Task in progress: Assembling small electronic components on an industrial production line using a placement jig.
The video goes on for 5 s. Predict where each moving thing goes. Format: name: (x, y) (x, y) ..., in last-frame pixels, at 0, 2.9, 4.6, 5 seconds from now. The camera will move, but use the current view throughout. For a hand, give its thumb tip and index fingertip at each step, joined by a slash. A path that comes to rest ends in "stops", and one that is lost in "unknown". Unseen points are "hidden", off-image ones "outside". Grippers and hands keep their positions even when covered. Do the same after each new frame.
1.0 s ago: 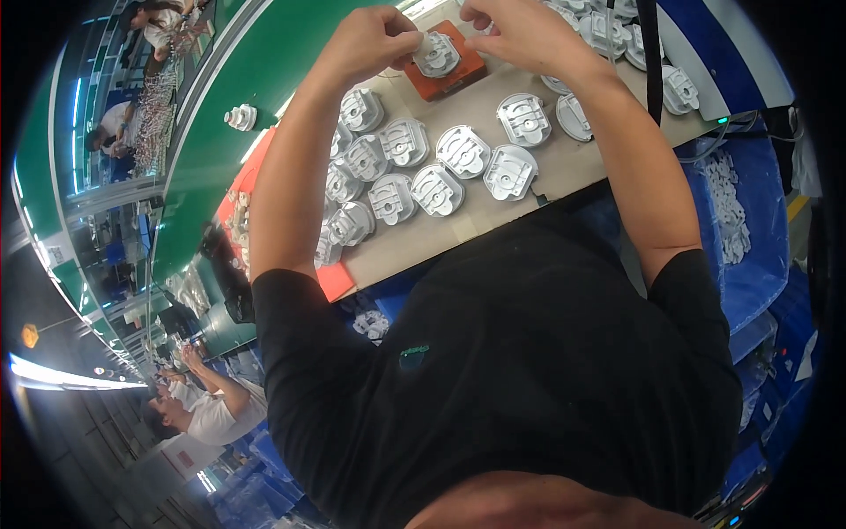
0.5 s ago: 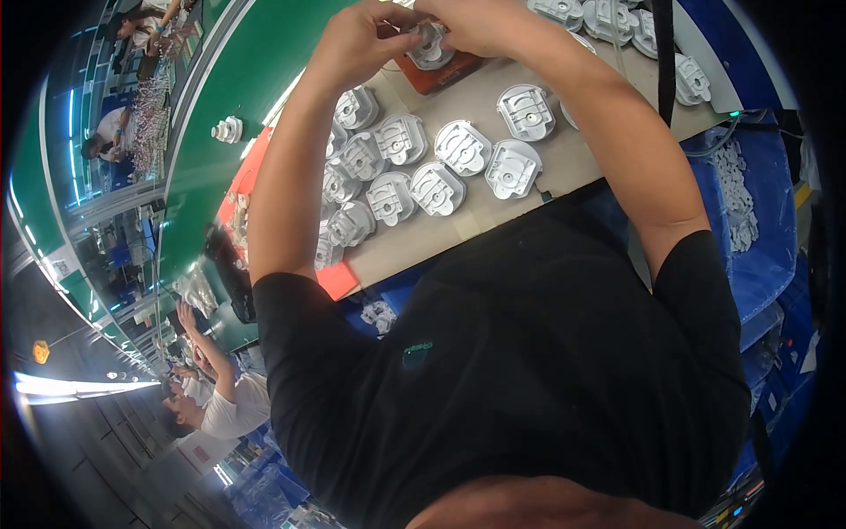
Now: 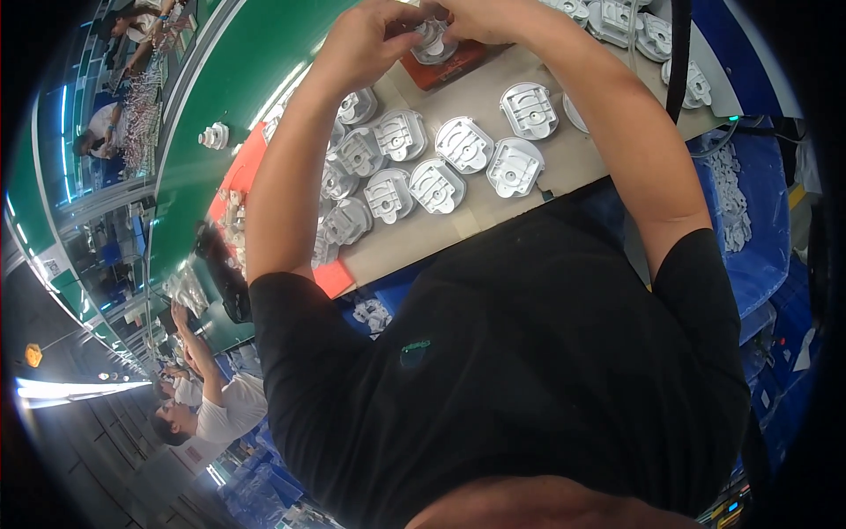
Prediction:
white plastic housing: (435, 46) (447, 43) (430, 15) outside
small round wired motor: (431, 32) (434, 29) outside outside
left hand: (416, 34)/(422, 15) (450, 54)/(432, 20) (429, 20)/outside outside

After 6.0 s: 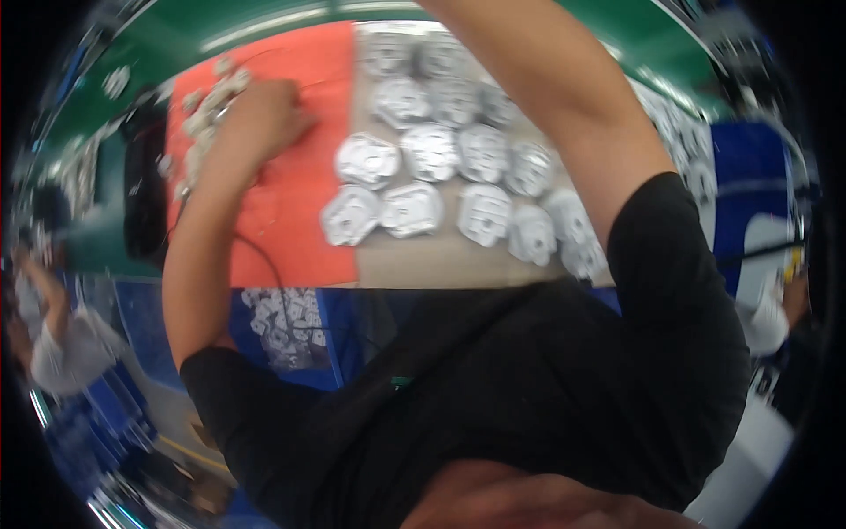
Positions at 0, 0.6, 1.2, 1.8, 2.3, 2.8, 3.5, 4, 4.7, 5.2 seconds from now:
white plastic housing: (429, 15) (564, 90) (551, 89) (557, 92) (559, 95) (557, 92) (558, 92) (560, 101) stops
small round wired motor: (317, 53) outside (584, 42) (574, 56) (589, 91) (595, 92) (594, 90) (586, 95) stops
left hand: (304, 114)/(289, 104) outside (564, 17)/(566, 12) (567, 56)/(555, 36) (578, 96)/(583, 76) (573, 90)/(576, 68) (576, 94)/(582, 72) (578, 104)/(580, 81) stops
right hand: outside (600, 102)/(590, 70) (594, 108)/(572, 74) (598, 103)/(581, 82) (614, 108)/(606, 94) (610, 110)/(599, 82) (611, 97)/(603, 88) unknown

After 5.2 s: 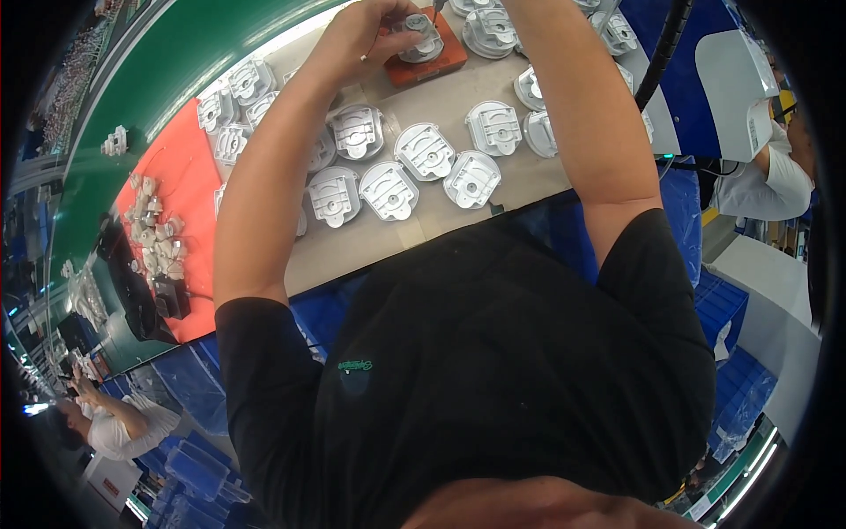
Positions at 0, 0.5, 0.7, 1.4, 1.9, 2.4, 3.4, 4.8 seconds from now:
white plastic housing: (420, 44) (423, 42) (422, 42) (422, 44) (419, 41) (417, 45) outside hidden
small round wired motor: (416, 25) (420, 23) (418, 24) (418, 26) (415, 23) (413, 28) outside hidden
white plastic housing: hidden hidden hidden hidden hidden outside outside (421, 31)
black electric screwdriver: (438, 7) (427, 2) (422, 1) outside (401, 5) outside outside outside
left hand: (416, 35)/(410, 16) (420, 33)/(417, 17) (417, 36)/(410, 14) (419, 49)/(407, 22) (417, 49)/(405, 25) (414, 53)/(404, 20) (269, 0)/outside (187, 125)/(171, 117)

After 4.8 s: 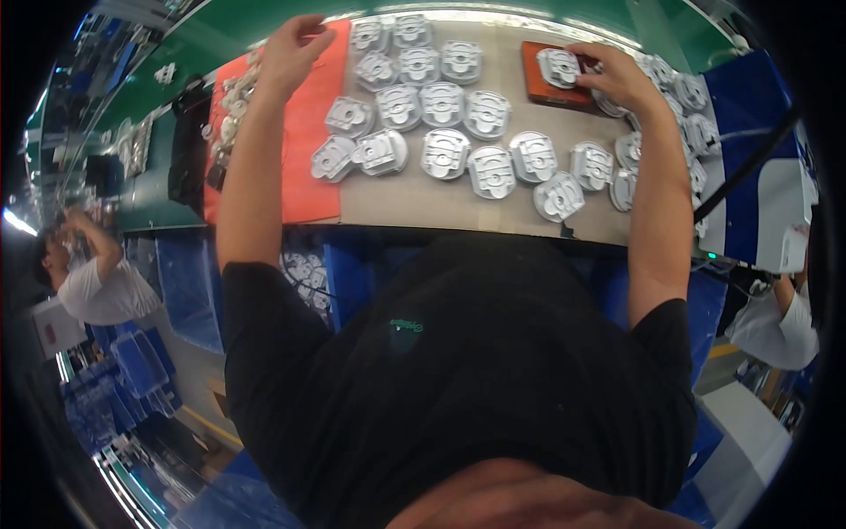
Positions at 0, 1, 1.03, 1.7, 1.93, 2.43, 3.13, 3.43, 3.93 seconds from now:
small round wired motor: hidden (271, 36) (275, 28) (538, 15) (560, 21) (565, 58) stops
left hand: (335, 32)/(319, 19) (274, 38)/(261, 34) (275, 29)/(265, 27) (531, 12)/outside (546, 37)/(545, 9) (556, 53)/(538, 31) (561, 76)/(539, 49) (539, 44)/(524, 33) (548, 46)/(549, 27)
right hand: (583, 82)/(570, 47) (575, 91)/(565, 51) (571, 86)/(562, 48) (551, 20)/(549, 14) (575, 25)/(573, 15) (573, 53)/(574, 45) stops

